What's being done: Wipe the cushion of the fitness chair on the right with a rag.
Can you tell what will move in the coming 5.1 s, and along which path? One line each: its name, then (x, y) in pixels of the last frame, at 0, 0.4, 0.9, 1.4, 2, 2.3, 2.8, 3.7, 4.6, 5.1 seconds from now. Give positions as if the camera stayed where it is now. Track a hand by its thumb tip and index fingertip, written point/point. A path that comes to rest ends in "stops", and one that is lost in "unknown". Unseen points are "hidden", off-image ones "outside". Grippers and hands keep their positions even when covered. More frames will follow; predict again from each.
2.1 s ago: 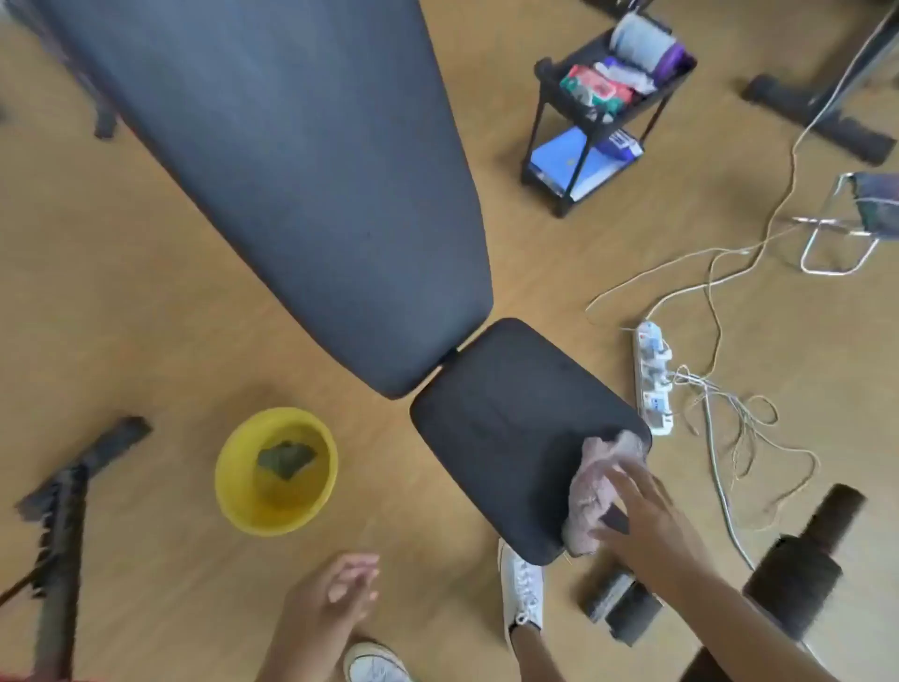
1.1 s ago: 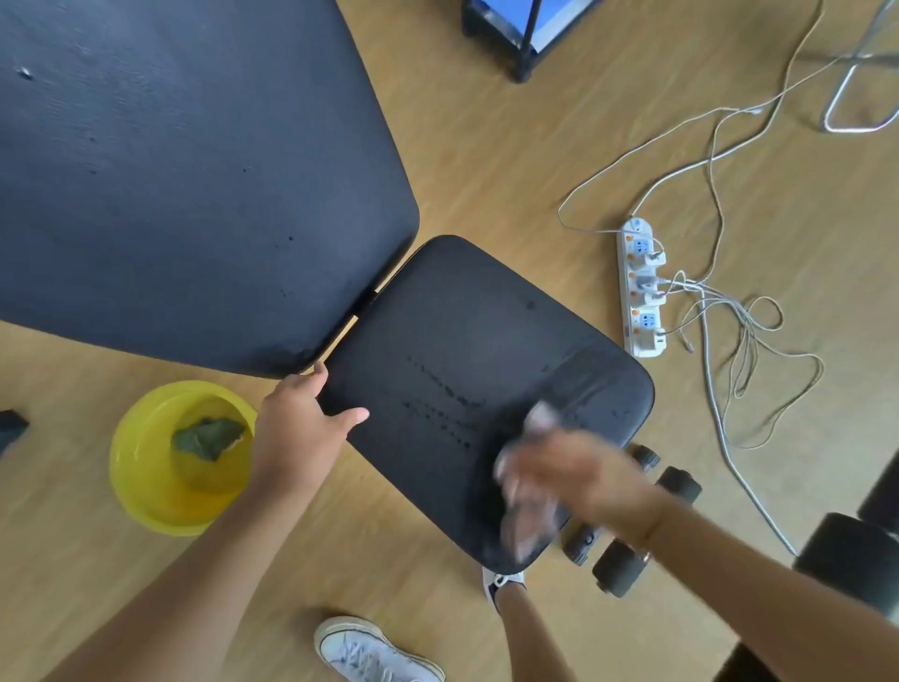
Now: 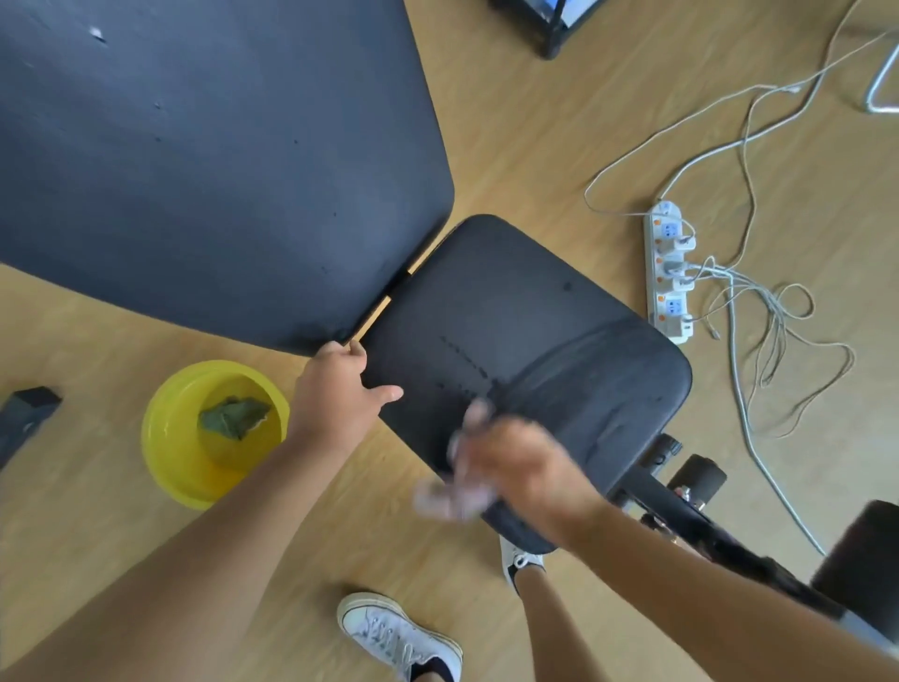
pink rag: (461, 475) (464, 410) (417, 461) (423, 277) (483, 236) (443, 213) (503, 263) (599, 451) (391, 364) (507, 533)
left hand: (398, 383)/(352, 344) (397, 382)/(351, 342) (342, 360)/(359, 344) (320, 349)/(357, 341) (395, 371)/(351, 348) (394, 373)/(351, 340) (395, 380)/(338, 372) (391, 381)/(335, 360) (348, 348)/(348, 362) (304, 469)/(303, 436)
right hand: (466, 456)/(490, 464) (500, 381)/(505, 389) (416, 441)/(417, 434) (448, 311)/(437, 315) (496, 231)/(503, 244) (462, 219)/(477, 227) (520, 258)/(554, 264) (591, 473)/(614, 524) (372, 371)/(358, 377) (498, 543)/(491, 518)

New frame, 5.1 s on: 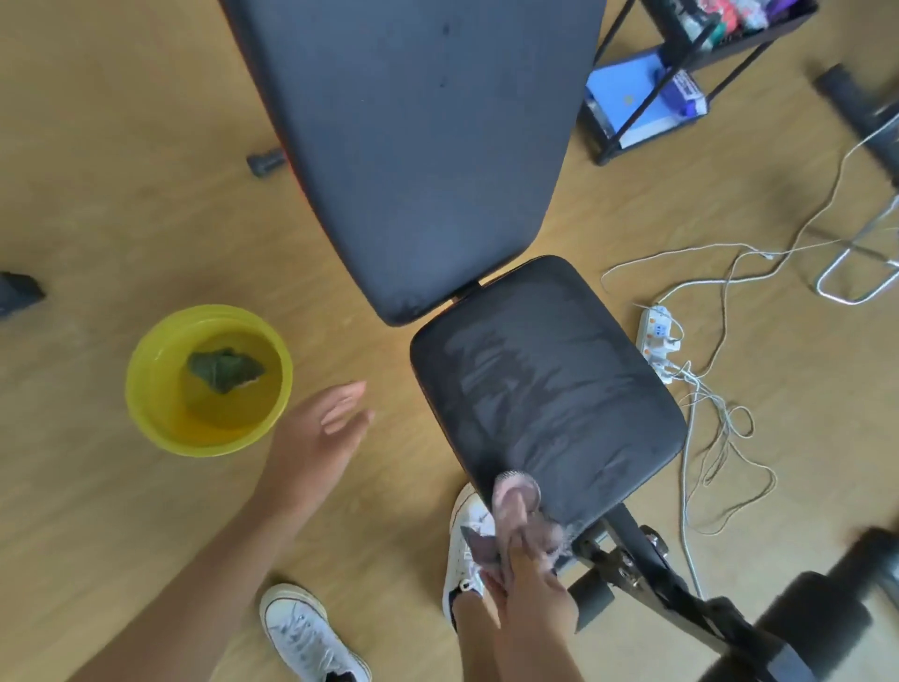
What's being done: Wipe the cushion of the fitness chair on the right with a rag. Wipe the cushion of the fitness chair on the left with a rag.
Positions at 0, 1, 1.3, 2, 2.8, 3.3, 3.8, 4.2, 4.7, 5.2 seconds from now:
pink rag: (517, 525) outside outside outside outside outside outside outside outside outside
left hand: (368, 412)/(368, 385) outside outside outside outside outside outside outside outside outside
right hand: (507, 532)/(504, 509) outside outside outside outside outside outside outside outside outside

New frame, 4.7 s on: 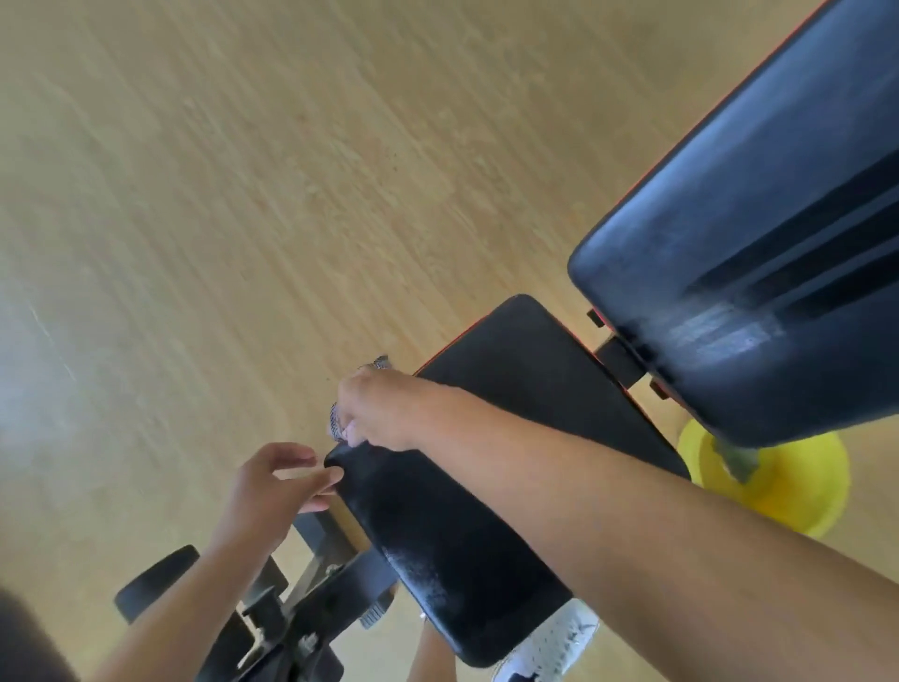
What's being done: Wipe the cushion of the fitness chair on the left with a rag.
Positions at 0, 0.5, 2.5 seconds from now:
pink rag: (346, 412) (312, 464) (426, 570)
left hand: (332, 474)/(314, 462) (310, 530)/(320, 503) (336, 473)/(336, 449)
right hand: (368, 421)/(377, 427) (342, 454)/(349, 456) (402, 528)/(413, 530)

